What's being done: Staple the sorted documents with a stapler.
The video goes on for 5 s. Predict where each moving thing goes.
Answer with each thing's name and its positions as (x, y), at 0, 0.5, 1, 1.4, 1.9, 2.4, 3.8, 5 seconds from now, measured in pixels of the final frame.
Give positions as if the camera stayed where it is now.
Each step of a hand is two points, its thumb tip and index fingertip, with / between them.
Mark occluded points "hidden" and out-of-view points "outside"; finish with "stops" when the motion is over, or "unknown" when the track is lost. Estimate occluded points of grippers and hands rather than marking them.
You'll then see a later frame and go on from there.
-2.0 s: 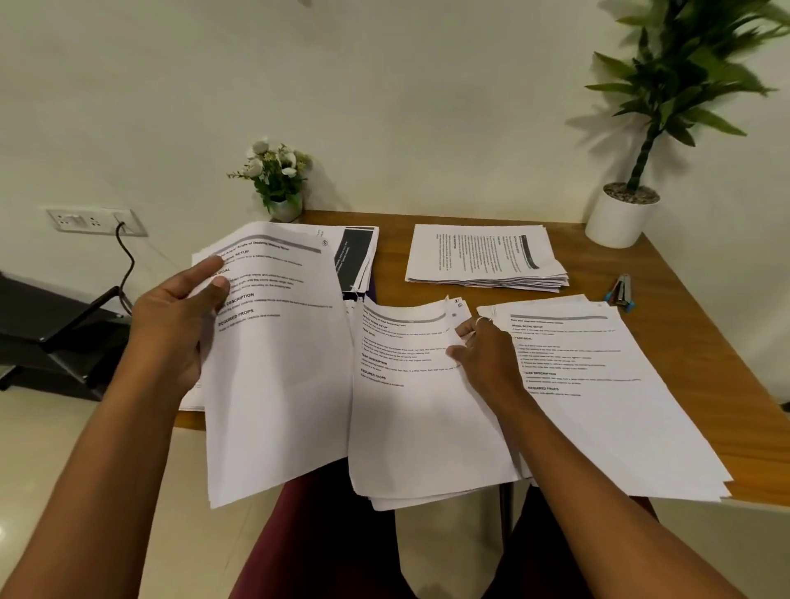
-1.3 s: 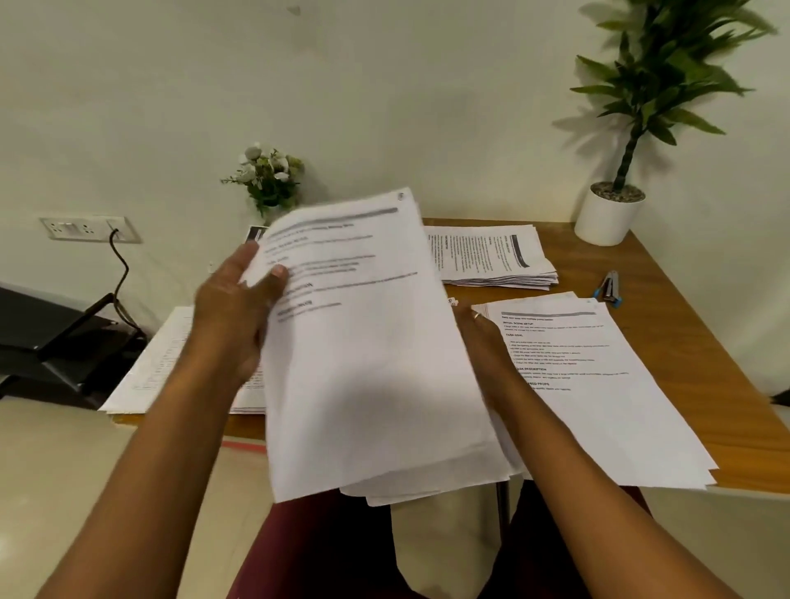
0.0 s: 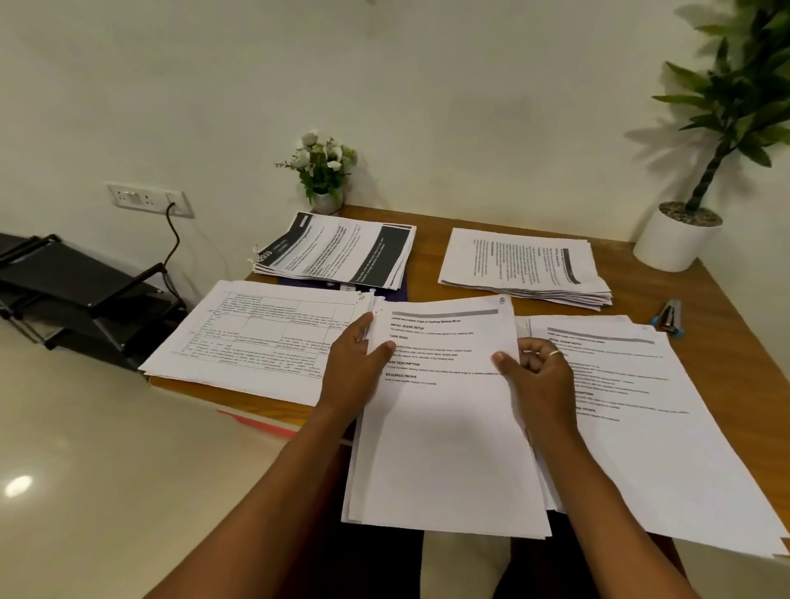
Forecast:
left hand: (392, 342)/(368, 314) (394, 342)/(367, 311) (389, 341)/(372, 310) (388, 343)/(368, 315) (388, 344)/(370, 315) (385, 345)/(379, 325) (387, 342)/(379, 324) (386, 341)/(380, 336)
right hand: (495, 353)/(510, 345) (502, 349)/(509, 347) (470, 376)/(473, 367) (473, 372)/(476, 364) (472, 371)/(476, 364) (476, 367)/(480, 360) (477, 367)/(482, 359) (509, 350)/(510, 337)

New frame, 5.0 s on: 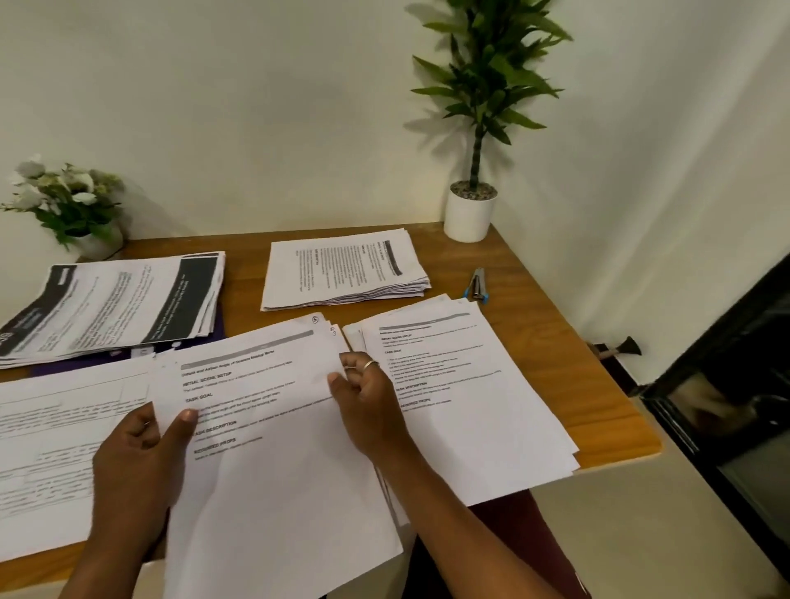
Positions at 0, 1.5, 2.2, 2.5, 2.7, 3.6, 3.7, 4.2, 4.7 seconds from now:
thin bunch of printed sheets: (269, 457) (262, 455) (262, 452) (268, 478) (306, 466) (460, 415) (461, 424) (454, 433) (480, 388)
loose stack of printed sheets: (467, 395) (467, 395) (467, 395) (467, 395) (467, 395) (467, 395) (467, 395) (407, 318) (470, 353)
left hand: (192, 410)/(185, 405) (189, 380)/(182, 372) (176, 379)/(175, 370) (203, 412)/(212, 387) (242, 415)/(248, 393) (390, 367)/(386, 370) (388, 373)/(379, 375) (382, 392)/(369, 374) (373, 372)/(362, 366)
right hand: (335, 372)/(334, 358) (327, 395)/(329, 381) (327, 393)/(347, 352) (328, 414)/(326, 389) (367, 407)/(362, 382) (489, 335)/(490, 332) (470, 351)/(495, 335) (455, 357)/(478, 335) (493, 333)/(494, 318)

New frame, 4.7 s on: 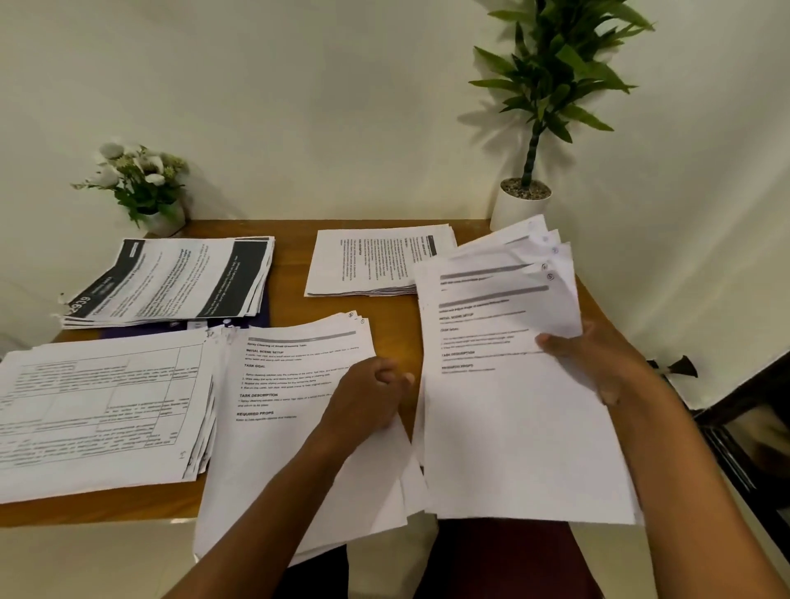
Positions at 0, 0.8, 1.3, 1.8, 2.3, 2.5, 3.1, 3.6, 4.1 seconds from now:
thin bunch of printed sheets: (516, 395) (489, 413) (486, 420) hidden hidden hidden hidden hidden hidden
thick stack of printed documents: (302, 432) (319, 431) (313, 402) (448, 403) (467, 412) (446, 409) (383, 266) (392, 302) (357, 266)
loose stack of printed sheets: (509, 358) (482, 398) (481, 408) hidden hidden hidden hidden hidden hidden
left hand: (407, 368)/(397, 360) (268, 378)/(228, 354) (263, 332)/(259, 326) (397, 340)/(388, 338) (436, 371)/(399, 350) (418, 367)/(393, 351) (313, 264)/(300, 242) (335, 342)/(327, 332) (350, 335)/(337, 306)
right hand: (535, 340)/(537, 324) (504, 370)/(534, 342) (510, 371)/(498, 357) (537, 335)/(522, 341) (492, 363)/(519, 351) (468, 360)/(494, 351) (437, 262)/(446, 239) (413, 341)/(429, 330) (421, 338)/(433, 303)

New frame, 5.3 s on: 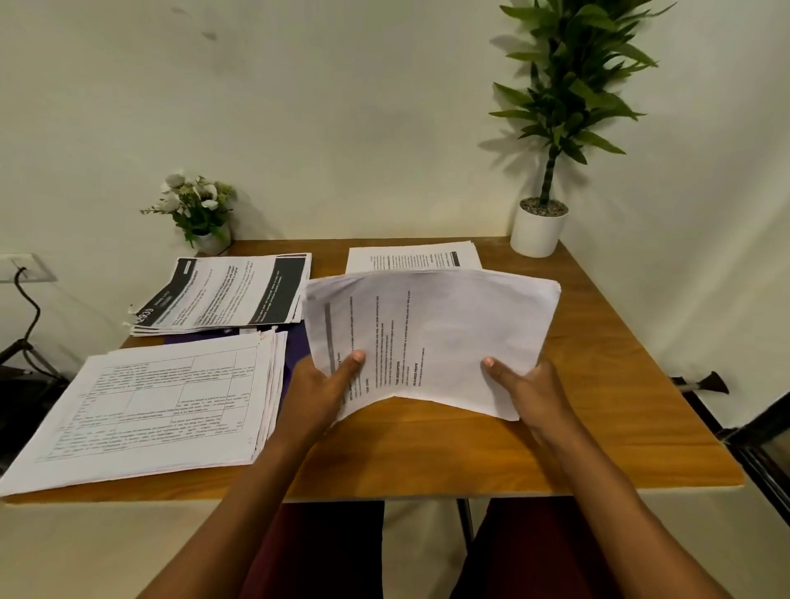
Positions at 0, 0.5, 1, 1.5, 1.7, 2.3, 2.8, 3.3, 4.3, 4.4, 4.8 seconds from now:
thick stack of printed documents: (428, 340) (428, 317) (445, 311) (427, 300) (428, 311) (428, 313) (408, 280) (429, 326) (432, 343) (427, 333) (459, 298)
left hand: (360, 353)/(358, 346) (380, 360)/(374, 352) (364, 301)/(315, 257) (372, 285)/(362, 276) (379, 319)/(372, 310) (380, 350)/(377, 339) (399, 345)/(395, 327) (350, 305)/(343, 287) (355, 348)/(347, 336) (353, 342)/(351, 336) (376, 352)/(356, 337)
right hand: (485, 354)/(497, 340) (469, 350)/(471, 325) (476, 333)/(481, 315) (471, 305)/(476, 296) (470, 327)/(467, 325) (468, 350)/(463, 346) (460, 347)/(470, 316) (504, 330)/(508, 313) (497, 362)/(498, 350) (498, 356)/(505, 346) (482, 332)/(488, 305)

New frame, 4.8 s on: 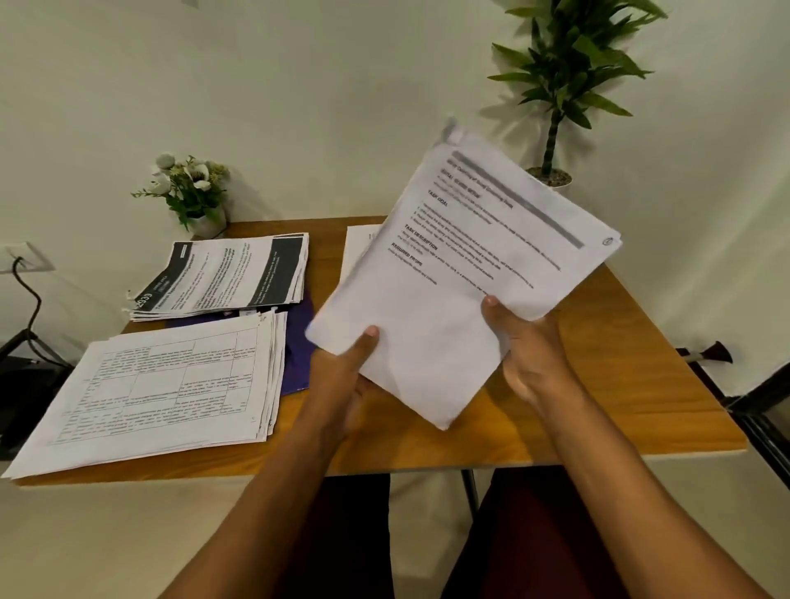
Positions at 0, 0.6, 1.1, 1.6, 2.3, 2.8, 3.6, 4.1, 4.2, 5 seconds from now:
thick stack of printed documents: (459, 272) (441, 253) (436, 281) (395, 271) (432, 290) (428, 312) (432, 319) (431, 360) (431, 375) (432, 402)
left hand: (377, 329)/(356, 314) (384, 256)/(384, 248) (386, 292)/(384, 285) (375, 301)/(357, 295) (345, 278)/(349, 272) (350, 325)/(355, 321) (379, 265)/(370, 262) (381, 296)/(389, 296) (392, 307)/(398, 309) (397, 330)/(400, 334)
right hand: (483, 306)/(489, 278) (480, 260)/(486, 260) (475, 291)/(479, 283) (471, 329)/(478, 311) (511, 292)/(527, 272) (504, 314)/(515, 310) (446, 269)/(457, 269) (474, 334)/(469, 319) (473, 348)/(471, 334) (526, 281)/(538, 281)

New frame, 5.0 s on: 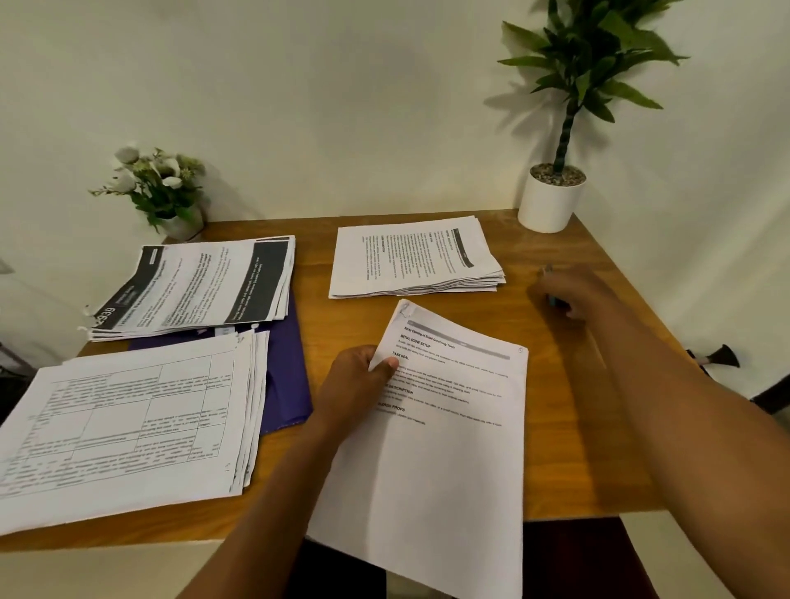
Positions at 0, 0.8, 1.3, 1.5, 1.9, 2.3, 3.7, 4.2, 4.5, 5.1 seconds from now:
thick stack of printed documents: (434, 438) (434, 444) (434, 445) (435, 444) (435, 443) (436, 456) (436, 459) (442, 440) (455, 416) (443, 412)
small blue and silver stapler: (554, 293) (458, 295) (445, 295) (449, 296) (424, 329) (431, 342) (437, 324) (471, 286) (469, 305) (449, 328)
left hand: (395, 354)/(397, 357) (395, 356)/(394, 354) (396, 356)/(394, 354) (397, 356)/(397, 357) (397, 355)/(394, 356) (402, 359)/(400, 354) (401, 359)/(400, 361) (393, 354)/(395, 354) (384, 346)/(369, 329) (401, 295)/(396, 264)
right hand: (537, 294)/(550, 294) (452, 279)/(444, 277) (433, 278)/(438, 271) (442, 277)/(446, 269) (414, 305)/(419, 302) (420, 355)/(419, 320) (431, 317)/(429, 312) (472, 277)/(467, 271) (470, 284)/(460, 279) (432, 338)/(438, 302)

